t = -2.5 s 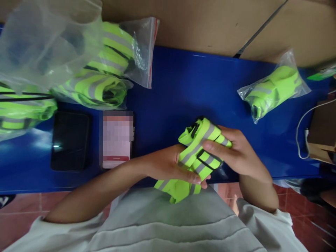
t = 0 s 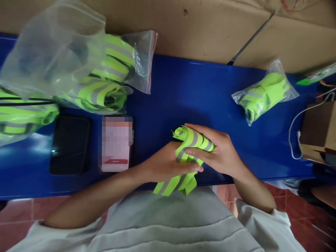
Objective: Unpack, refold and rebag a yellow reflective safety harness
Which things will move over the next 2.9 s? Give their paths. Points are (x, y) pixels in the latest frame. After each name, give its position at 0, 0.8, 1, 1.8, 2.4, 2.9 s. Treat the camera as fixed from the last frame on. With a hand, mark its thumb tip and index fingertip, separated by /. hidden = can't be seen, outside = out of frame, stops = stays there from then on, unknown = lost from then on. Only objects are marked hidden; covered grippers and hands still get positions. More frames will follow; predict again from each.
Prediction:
yellow reflective safety harness: (188, 153) (197, 147) (198, 147) (205, 152) (200, 154) (201, 150)
left hand: (205, 167)/(201, 165) (197, 150)/(195, 152) (196, 154)/(193, 152) (198, 170)/(202, 141) (205, 172)/(203, 166) (206, 168)/(205, 160)
right hand: (184, 156)/(183, 127) (204, 134)/(205, 128) (207, 133)/(208, 127) (216, 128)/(214, 123) (201, 140)/(199, 133) (201, 135)/(204, 119)

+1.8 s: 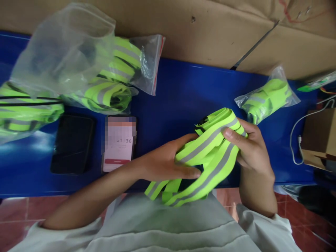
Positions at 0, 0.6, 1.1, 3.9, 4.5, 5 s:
yellow reflective safety harness: (207, 154) (202, 157) (204, 152) (219, 171) (200, 140) (209, 148)
left hand: (201, 172)/(205, 144) (208, 175)/(205, 168) (209, 171)/(207, 162) (206, 174)/(203, 128) (200, 140)/(184, 137) (208, 169)/(201, 179)
right hand: (219, 131)/(217, 125) (204, 142)/(202, 135) (204, 137)/(207, 121) (214, 142)/(205, 146) (198, 140)/(201, 121) (214, 135)/(205, 127)

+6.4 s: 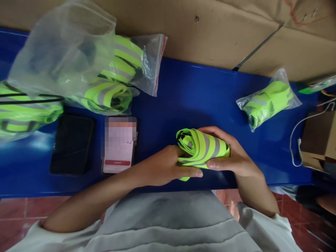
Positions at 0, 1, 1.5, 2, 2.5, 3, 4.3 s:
yellow reflective safety harness: (201, 148) (208, 140) (215, 139) (244, 120) (220, 143) (207, 144) (229, 114)
clear plastic zip bag: (64, 49) (64, 49) (64, 49) (64, 49) (64, 49) (64, 49) (51, 41)
left hand: (207, 175)/(201, 168) (198, 163)/(201, 172) (198, 154)/(197, 159) unknown
right hand: (204, 166)/(195, 133) (218, 138)/(208, 131) (237, 129)/(221, 123) (231, 129)/(266, 108) (209, 154)/(244, 137) (204, 163)/(221, 134) (242, 109)/(232, 106)

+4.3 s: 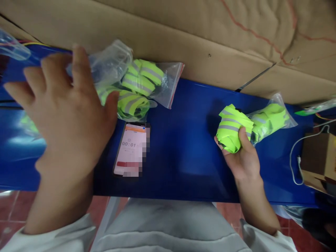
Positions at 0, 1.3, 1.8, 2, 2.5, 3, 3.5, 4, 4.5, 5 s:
yellow reflective safety harness: (233, 129) (240, 153) (218, 160) (216, 162) (216, 164) (214, 165) (215, 162) (209, 156) (187, 165) (193, 175)
clear plastic zip bag: (104, 67) (187, 148) (180, 154) (178, 156) (180, 158) (178, 160) (177, 159) (175, 157) (181, 164) (194, 172)
left hand: (117, 99)/(87, 49) (200, 162)/(212, 140) (202, 169)/(207, 137) (200, 167)/(205, 142) (203, 174)/(205, 142) (206, 178)/(212, 147) (207, 178)/(219, 147) (204, 167)/(205, 138) (211, 170)/(212, 144) (210, 191)/(209, 142)
right hand: (245, 125)/(235, 122) (240, 153)/(238, 139) (219, 159)/(215, 147) (215, 160)/(214, 149) (211, 156)/(213, 151) (206, 161)/(213, 149) (207, 156)/(211, 149) (210, 160)/(214, 140) (200, 164)/(202, 163) unknown

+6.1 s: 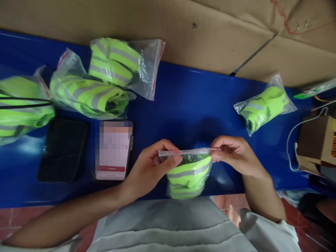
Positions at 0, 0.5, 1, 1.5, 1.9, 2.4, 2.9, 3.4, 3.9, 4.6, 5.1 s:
yellow reflective safety harness: (188, 176) (187, 176) (186, 175) (187, 178) (189, 182) (190, 185) (191, 188) (193, 189) (191, 182) (195, 130) (167, 130)
clear plastic zip bag: (188, 172) (188, 171) (186, 169) (188, 173) (190, 178) (191, 181) (191, 185) (193, 186) (191, 179) (196, 127) (169, 125)
left hand: (182, 153)/(179, 158) (180, 148)/(184, 151) (182, 151)/(180, 151) (183, 154)/(182, 155) (187, 159)/(187, 160) (188, 162)/(190, 164) (189, 164)/(195, 164) (188, 168)/(197, 166) (172, 174)/(189, 146) (115, 117)/(109, 88) (106, 113)/(113, 98)
right hand: (208, 155)/(211, 155) (211, 154)/(213, 154) (214, 152)/(216, 153) (207, 155)/(209, 156) (204, 160)/(205, 160) (201, 165)/(202, 165) (197, 166)/(198, 164) (194, 167)/(194, 165) (209, 155)/(208, 153) (236, 118)/(240, 111) (229, 104)/(232, 97)

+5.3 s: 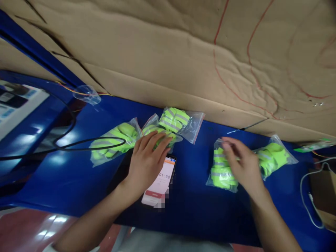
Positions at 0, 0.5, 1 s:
yellow harness in red-striped zip bag: (181, 123) (203, 139) (202, 167)
left hand: (166, 148)/(172, 139) (172, 154)/(178, 144) (205, 200)/(198, 194)
right hand: (223, 146)/(222, 139) (209, 146)/(210, 152) (204, 197)/(199, 198)

